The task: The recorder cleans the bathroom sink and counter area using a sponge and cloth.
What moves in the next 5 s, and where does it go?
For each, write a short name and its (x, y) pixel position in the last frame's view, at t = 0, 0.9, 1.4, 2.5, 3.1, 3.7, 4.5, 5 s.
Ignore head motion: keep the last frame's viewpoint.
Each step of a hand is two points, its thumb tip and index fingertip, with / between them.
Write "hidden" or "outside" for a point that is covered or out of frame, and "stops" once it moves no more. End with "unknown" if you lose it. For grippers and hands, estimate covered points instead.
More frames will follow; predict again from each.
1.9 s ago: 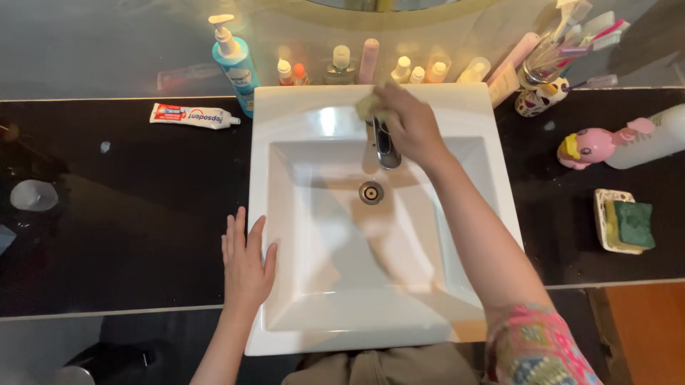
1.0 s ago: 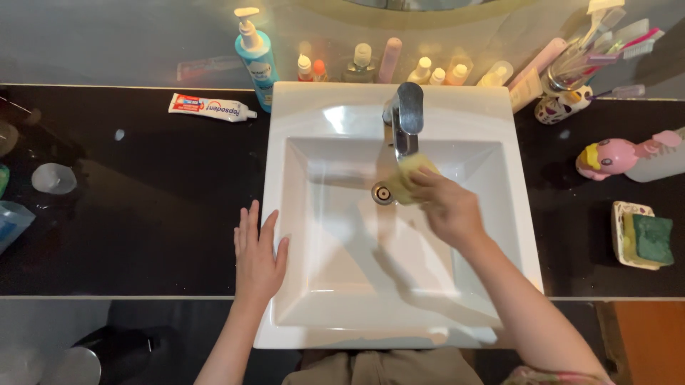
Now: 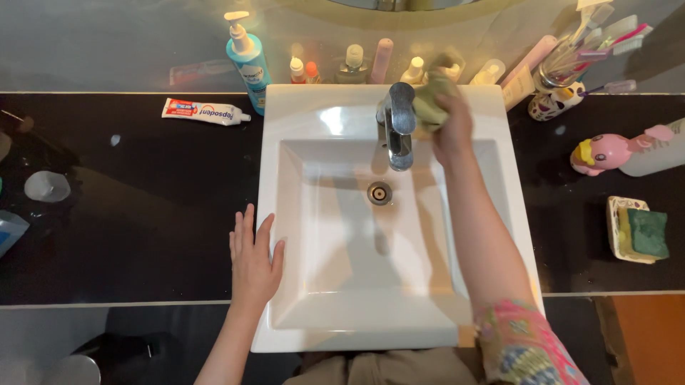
yellow cleaning cloth: (432, 101) (418, 104) (412, 153) (383, 105) (432, 103) (450, 120) (474, 131) (503, 131)
right hand: (450, 97)/(449, 71) (427, 101)/(411, 96) (416, 168)/(410, 151) (396, 120)/(386, 100) (402, 126)/(399, 105) (434, 132)/(427, 115) (466, 154)/(457, 128) (491, 144)/(503, 123)

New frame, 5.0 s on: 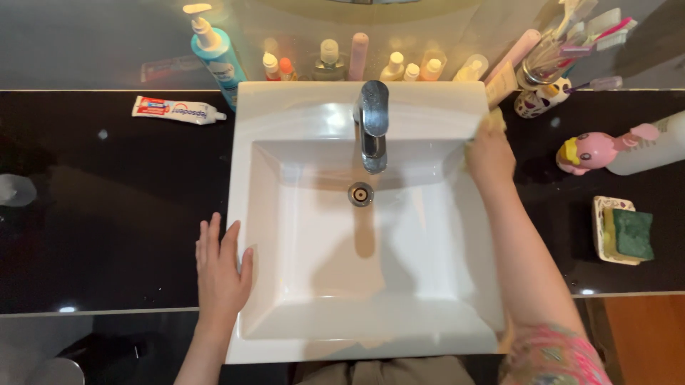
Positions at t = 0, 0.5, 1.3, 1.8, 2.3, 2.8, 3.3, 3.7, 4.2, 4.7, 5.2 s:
yellow cleaning cloth: (487, 128) (400, 130) (246, 134) (268, 133) (432, 136) (285, 152) (283, 283) (407, 272) (423, 188) (377, 178) (339, 198)
left hand: (250, 249)/(235, 224) (246, 249)/(233, 222) (241, 246)/(230, 218) stops
right hand: (475, 142)/(487, 120) (407, 241)/(397, 223) (242, 155)/(218, 136) (266, 161)/(247, 127) (372, 136)/(414, 116) (275, 177)/(281, 140) (310, 306)/(279, 299) (411, 295)/(412, 295) (402, 182)/(408, 167) (384, 203)/(382, 197) (326, 215)/(332, 187)

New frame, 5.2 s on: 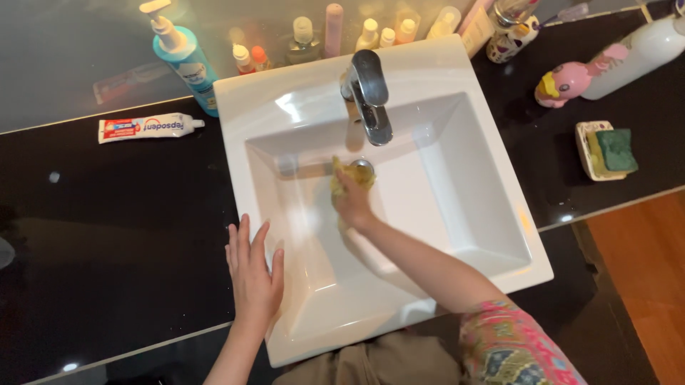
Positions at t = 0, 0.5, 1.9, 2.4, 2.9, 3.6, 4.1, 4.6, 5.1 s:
yellow cleaning cloth: (351, 180) (430, 201) (348, 196) (538, 161) (541, 260) (489, 281) (390, 282) (488, 250) (437, 273)
left hand: (280, 251)/(266, 224) (281, 250)/(267, 223) (279, 253)/(265, 227) (273, 257)/(256, 229) (342, 283)/(326, 252) (313, 292)/(289, 264) (286, 299)/(279, 260) (294, 314)/(296, 275) (294, 317)/(296, 276)
right hand: (342, 199)/(341, 171) (405, 223)/(414, 191) (354, 230)/(334, 211) (548, 186)/(564, 152) (520, 280)/(548, 269) (488, 296)/(478, 283) (383, 289)/(397, 276) (464, 257)/(460, 239) (425, 279)/(445, 267)

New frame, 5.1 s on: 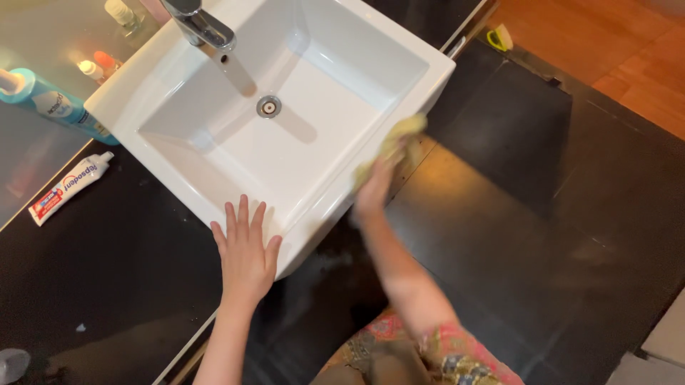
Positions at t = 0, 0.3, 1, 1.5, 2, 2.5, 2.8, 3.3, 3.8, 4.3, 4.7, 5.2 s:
yellow cleaning cloth: (394, 147) (446, 100) (451, 95) (424, 99) (404, 131) (443, 78) (409, 151) (409, 147) (325, 230) (332, 224) (325, 196) (329, 251)
left hand: (279, 236)/(261, 204) (280, 236)/(264, 204) (284, 233)/(269, 202) (281, 235)/(268, 204) (281, 235)/(269, 204) (282, 236)/(270, 205) (280, 237)/(270, 207) (277, 238)/(263, 207) (273, 232)/(259, 202) (273, 234)/(259, 205) (197, 298)/(186, 262) (153, 372)/(147, 340)
right hand: (383, 156)/(400, 140) (436, 106)/(423, 96) (452, 97)/(435, 90) (410, 110)/(428, 80) (386, 157)/(416, 129) (441, 91)/(453, 67) (389, 169)/(394, 159) (402, 159)/(391, 146) (300, 254)/(325, 232) (322, 234)/(332, 217) (332, 207)/(326, 193) (331, 249)/(321, 236)

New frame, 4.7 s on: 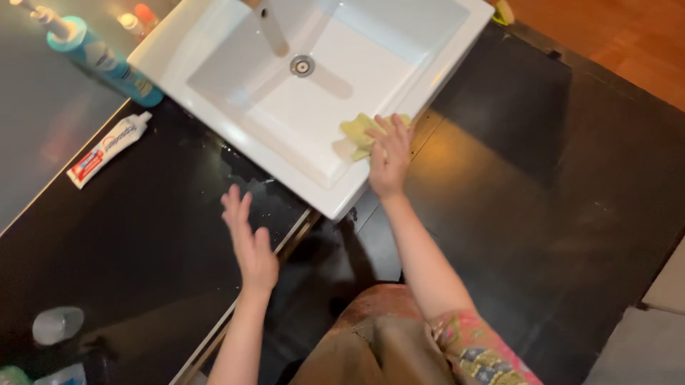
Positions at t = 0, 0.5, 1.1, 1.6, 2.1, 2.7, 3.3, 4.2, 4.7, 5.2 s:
yellow cleaning cloth: (369, 133) (360, 204) (342, 180) (411, 129) (340, 188) (234, 141) (264, 174) (217, 131) (252, 187) (144, 73)
left hand: (264, 226)/(247, 195) (221, 307)/(209, 280) (228, 302)/(212, 277) (251, 294)/(236, 269) (272, 278)/(257, 255) (208, 325)/(184, 308) (177, 319)/(144, 312) (180, 305)/(150, 304) (182, 304)/(149, 302) (173, 307)/(151, 307)
right hand: (378, 142)/(369, 131) (363, 200)/(351, 190) (338, 199)/(341, 174) (439, 128)/(433, 107) (345, 216)/(332, 207) (249, 176)/(256, 167) (272, 193)/(272, 184) (228, 158)/(235, 150) (262, 203)/(263, 198) (150, 98)/(155, 96)

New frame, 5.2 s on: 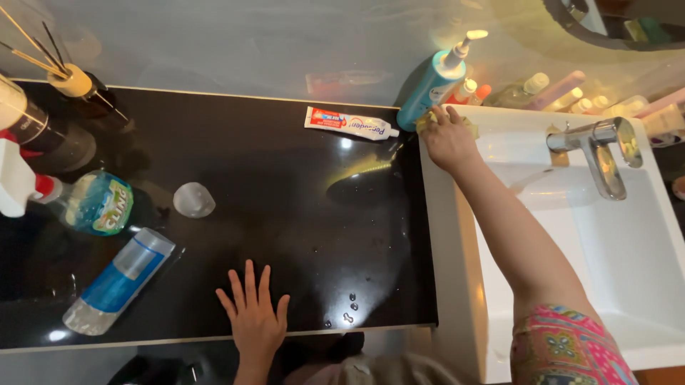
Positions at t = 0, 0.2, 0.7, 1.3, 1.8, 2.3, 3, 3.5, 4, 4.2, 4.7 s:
yellow cleaning cloth: (447, 123) (455, 154) (467, 322) (453, 158) (452, 181) (465, 336) (453, 338) (442, 357) (446, 342) (435, 329) (429, 354)
left hand: (285, 293)/(265, 269) (288, 292)/(268, 267) (285, 291)/(267, 263) (288, 296)/(270, 270) (287, 293)/(270, 267) (287, 287)/(276, 264) (284, 291)/(273, 268) (287, 292)/(277, 270) stops
right hand: (429, 138)/(428, 135) (438, 172)/(440, 164) (449, 355)/(439, 324) (437, 178)/(438, 170) (434, 212)/(447, 209) (443, 368)/(450, 353) (424, 371)/(431, 356) (420, 377)/(426, 376) (421, 367)/(427, 347) (407, 347)/(414, 329) (394, 377)/(401, 373)

